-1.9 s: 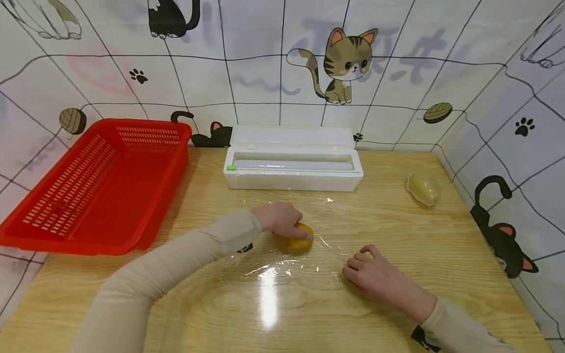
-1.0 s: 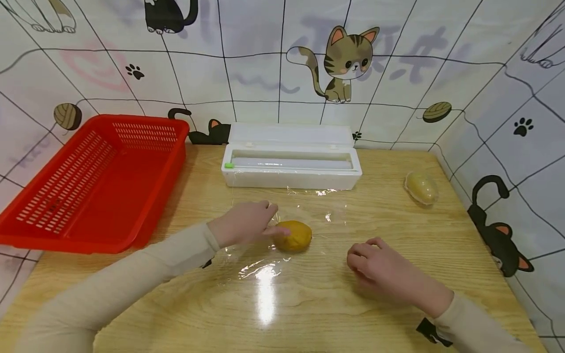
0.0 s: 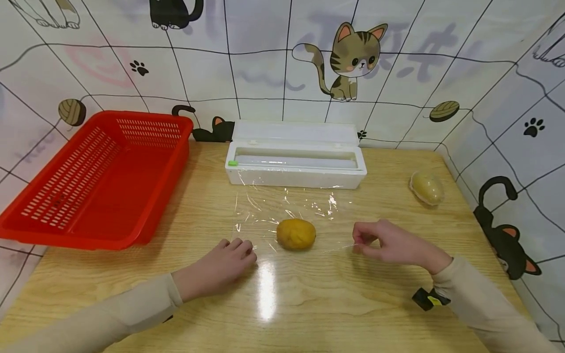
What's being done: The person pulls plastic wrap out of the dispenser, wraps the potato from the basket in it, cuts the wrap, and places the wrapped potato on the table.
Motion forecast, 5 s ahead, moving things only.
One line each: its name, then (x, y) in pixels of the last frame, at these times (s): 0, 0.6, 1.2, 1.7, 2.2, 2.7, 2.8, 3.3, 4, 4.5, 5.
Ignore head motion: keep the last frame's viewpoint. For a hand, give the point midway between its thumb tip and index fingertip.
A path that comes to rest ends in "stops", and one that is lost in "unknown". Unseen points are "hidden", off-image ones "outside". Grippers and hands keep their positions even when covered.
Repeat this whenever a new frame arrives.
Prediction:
left hand: (249, 265) (243, 252) (241, 243) (243, 234) (244, 234) (242, 237) (244, 238) (247, 241) (248, 242) (250, 234) (253, 233)
right hand: (361, 249) (363, 247) (359, 235) (356, 229) (358, 235) (360, 232) (361, 232) (345, 232) (350, 234) stops

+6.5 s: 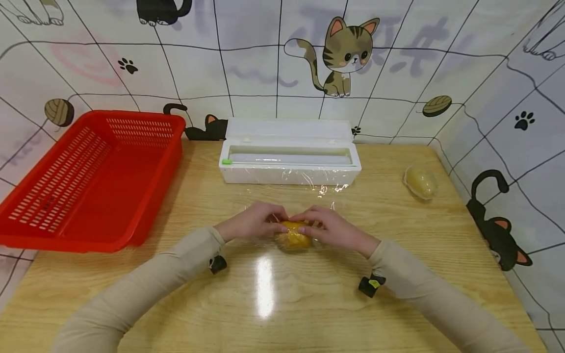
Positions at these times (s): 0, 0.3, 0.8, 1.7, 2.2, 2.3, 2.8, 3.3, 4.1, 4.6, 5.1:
yellow-brown potato: (293, 234) (293, 234) (294, 229) (292, 220) (295, 213) (295, 213) (293, 206) (293, 199) (293, 195) stops
clear plastic wrap sheet: (292, 219) (292, 218) (291, 209) (289, 203) (292, 198) (293, 198) (292, 194) (292, 190) (292, 189) (290, 190) (264, 198)
left hand: (292, 228) (287, 222) (290, 230) (290, 223) (294, 217) (293, 216) (293, 203) (290, 197) (291, 196) (276, 183) (235, 165)
right hand: (299, 225) (299, 224) (299, 214) (301, 221) (302, 216) (302, 215) (299, 206) (300, 200) (302, 198) (303, 193) (259, 177)

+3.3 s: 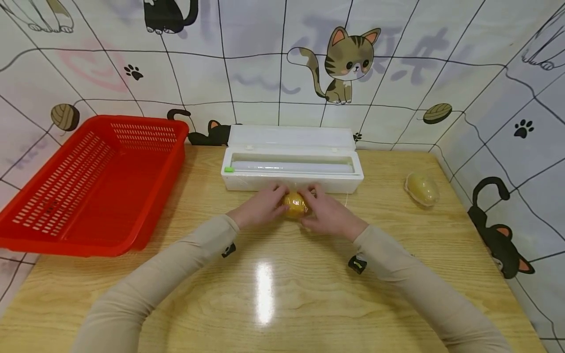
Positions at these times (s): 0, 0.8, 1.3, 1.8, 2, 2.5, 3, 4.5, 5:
clear plastic wrap sheet: (294, 195) (294, 194) (292, 194) (266, 203) (266, 203) (266, 203) (266, 203) (290, 191) (289, 191)
left hand: (292, 202) (292, 200) (278, 188) (238, 170) (237, 172) (236, 172) (236, 168) (237, 165) (241, 175)
right hand: (302, 205) (304, 203) (304, 198) (262, 181) (241, 173) (252, 170) (353, 169) (334, 171) (336, 176)

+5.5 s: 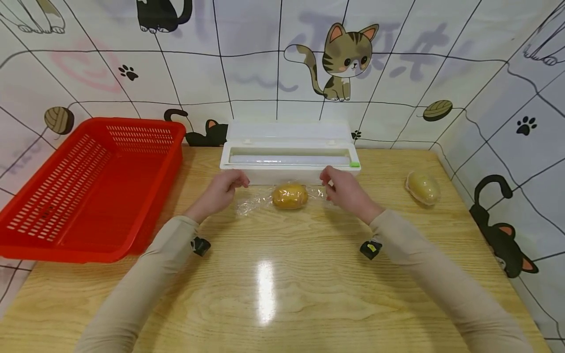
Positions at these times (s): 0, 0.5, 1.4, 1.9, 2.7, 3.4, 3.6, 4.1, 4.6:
left hand: (242, 185) (247, 182) (245, 173) (247, 174) (256, 183) (258, 184) (262, 187) (268, 191) (270, 198)
right hand: (327, 184) (322, 188) (322, 172) (323, 172) (320, 185) (315, 195) stops

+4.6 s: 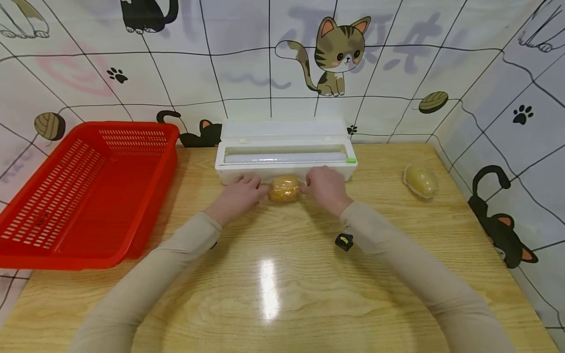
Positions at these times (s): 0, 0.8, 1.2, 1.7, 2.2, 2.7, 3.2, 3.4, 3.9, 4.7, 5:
yellow-brown potato: (283, 188) (284, 188) (284, 188) (282, 199) (286, 200) (286, 200) (287, 207) (288, 208) (284, 210) stops
clear plastic wrap sheet: (283, 188) (284, 188) (283, 188) (280, 199) (288, 200) (288, 200) (290, 207) stops
left hand: (266, 197) (258, 200) (252, 201) (244, 205) (281, 200) (278, 200) (279, 200) (279, 200) (273, 207) (290, 206) (291, 208)
right hand: (308, 193) (314, 188) (310, 192) (317, 199) (321, 207) (313, 206) (318, 224) (322, 226) (313, 221) (309, 228) (306, 229)

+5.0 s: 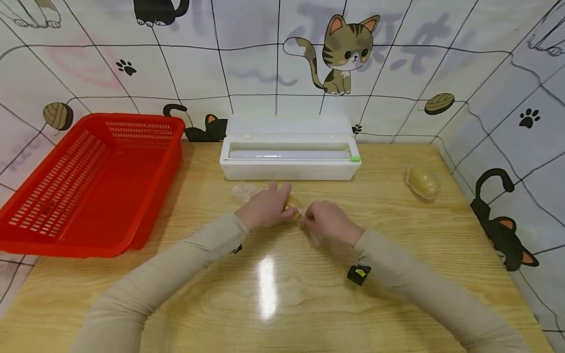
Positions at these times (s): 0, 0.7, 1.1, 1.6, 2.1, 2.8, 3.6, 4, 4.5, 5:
yellow-brown potato: (285, 206) (287, 208) (287, 207) (283, 206) (288, 206) (287, 202) (292, 209) (297, 209) (301, 213) (301, 213)
clear plastic wrap sheet: (292, 208) (292, 210) (292, 209) (291, 208) (294, 210) (292, 203) (293, 209) (296, 214) (304, 225) (306, 229)
left hand: (294, 204) (294, 205) (293, 205) (293, 205) (296, 206) (296, 201) (293, 209) (304, 213) (306, 206) (306, 202)
right hand: (309, 226) (305, 221) (304, 221) (307, 217) (315, 215) (312, 213) (310, 194) (312, 195) (309, 196) (303, 200)

